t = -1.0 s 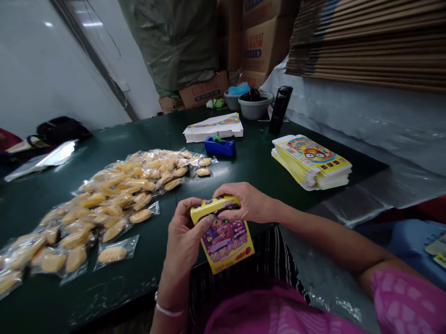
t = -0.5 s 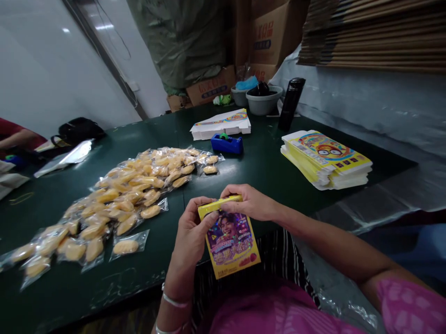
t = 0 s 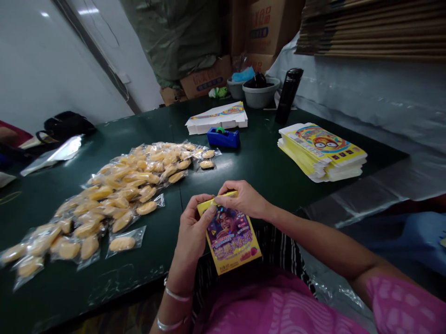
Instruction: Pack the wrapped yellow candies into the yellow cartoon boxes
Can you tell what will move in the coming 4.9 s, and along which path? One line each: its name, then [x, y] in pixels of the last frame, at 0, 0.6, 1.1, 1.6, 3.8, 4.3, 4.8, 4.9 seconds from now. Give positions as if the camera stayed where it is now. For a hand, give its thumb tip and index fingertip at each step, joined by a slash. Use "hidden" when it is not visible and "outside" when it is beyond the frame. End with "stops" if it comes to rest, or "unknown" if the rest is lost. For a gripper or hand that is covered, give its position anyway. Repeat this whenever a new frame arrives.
yellow cartoon candy box: [229, 233] [227, 237] [205, 247] [205, 233] stops
left hand: [216, 206]/[211, 199] [208, 207]/[205, 198] [158, 290]/[159, 295] [197, 305]/[196, 323] [164, 307]/[161, 317] unknown
right hand: [216, 202]/[220, 200] [230, 214]/[217, 198] [210, 218]/[204, 207] [200, 311]/[188, 313] [218, 287]/[205, 281] unknown

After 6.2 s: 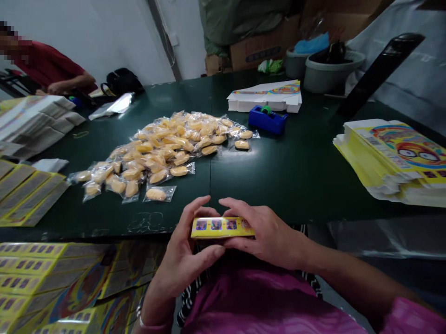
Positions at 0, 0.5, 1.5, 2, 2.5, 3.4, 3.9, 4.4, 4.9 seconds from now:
yellow cartoon candy box: [223, 230] [214, 247] [223, 255] [230, 267] [227, 273] [220, 270] [223, 265] [223, 270] [225, 264]
left hand: [222, 241]/[209, 200] [218, 240]/[211, 243] [213, 239]/[219, 230] [209, 248]/[216, 238] [207, 253]/[203, 257] [200, 254]/[201, 256] [200, 259]/[198, 267] [203, 248]/[206, 248] [200, 243]/[203, 246]
right hand: [223, 244]/[217, 203] [214, 249]/[195, 218] [218, 252]/[212, 213] [226, 255]/[219, 233] [221, 267]/[213, 243] [216, 264]/[209, 245] [217, 256]/[212, 241] [218, 256]/[210, 238] [217, 248]/[210, 234]

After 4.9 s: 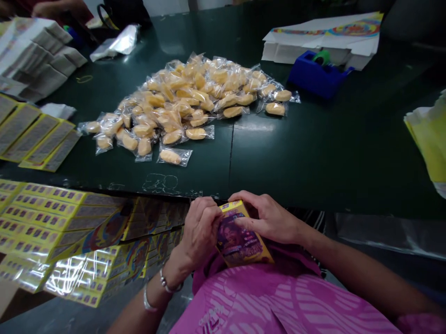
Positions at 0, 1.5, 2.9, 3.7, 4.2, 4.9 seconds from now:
yellow cartoon candy box: [240, 236] [239, 239] [241, 246] [241, 248] stops
left hand: [218, 214]/[221, 218] [218, 217]/[221, 207] [217, 215]/[219, 218] [225, 211]/[223, 216] [228, 223]/[223, 227] [232, 219]/[225, 219]
right hand: [236, 221]/[228, 206] [236, 220]/[231, 207] [233, 215]/[229, 211] [233, 224]/[234, 214] [240, 210]/[232, 211] [234, 229]/[232, 212]

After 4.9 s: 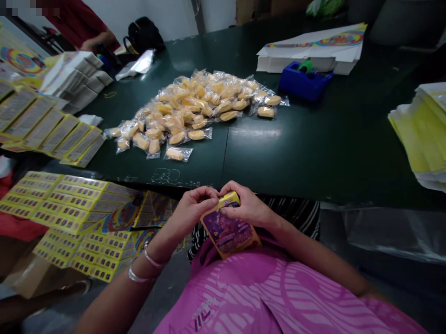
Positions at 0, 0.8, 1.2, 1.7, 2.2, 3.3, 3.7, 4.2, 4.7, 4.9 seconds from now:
left hand: [219, 200]/[215, 202] [213, 204]/[217, 207] [213, 205]/[218, 207] [209, 198]/[208, 200] [212, 202]/[213, 205] [211, 203]/[211, 206] [213, 204]/[214, 207] [207, 197]/[204, 200] [207, 200]/[205, 204] [213, 203]/[213, 207]
right hand: [222, 210]/[222, 198] [218, 209]/[221, 198] [217, 210]/[221, 198] [216, 212]/[220, 198] [213, 211]/[221, 197] [218, 205]/[220, 198] [217, 212]/[220, 199] [223, 212]/[220, 198] [221, 205]/[221, 199] [223, 201]/[221, 199]

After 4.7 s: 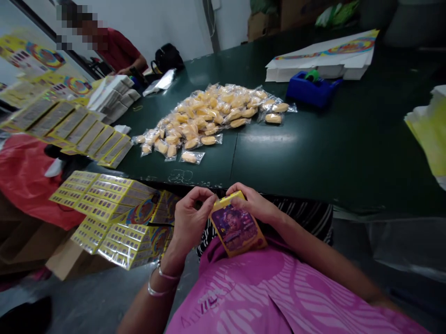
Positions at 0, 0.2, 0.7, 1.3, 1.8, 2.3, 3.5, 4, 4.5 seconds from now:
yellow cartoon candy box: [236, 225] [239, 227] [238, 226] [234, 226] [231, 227] [224, 227] [207, 222] [193, 208] [187, 194]
left hand: [216, 196]/[214, 199] [221, 199]/[221, 203] [221, 197]/[222, 200] [225, 201]/[218, 202] [225, 209]/[220, 210] [223, 209]/[218, 216] [208, 233]/[192, 202] [184, 210]/[191, 204] [155, 211]/[154, 201]
right hand: [227, 200]/[228, 197] [230, 196]/[229, 197] [224, 204]/[228, 197] [226, 213]/[229, 204] [222, 215]/[225, 206] [222, 227]/[217, 201] [210, 220]/[204, 206] [205, 184]/[208, 176] [198, 181]/[204, 175]

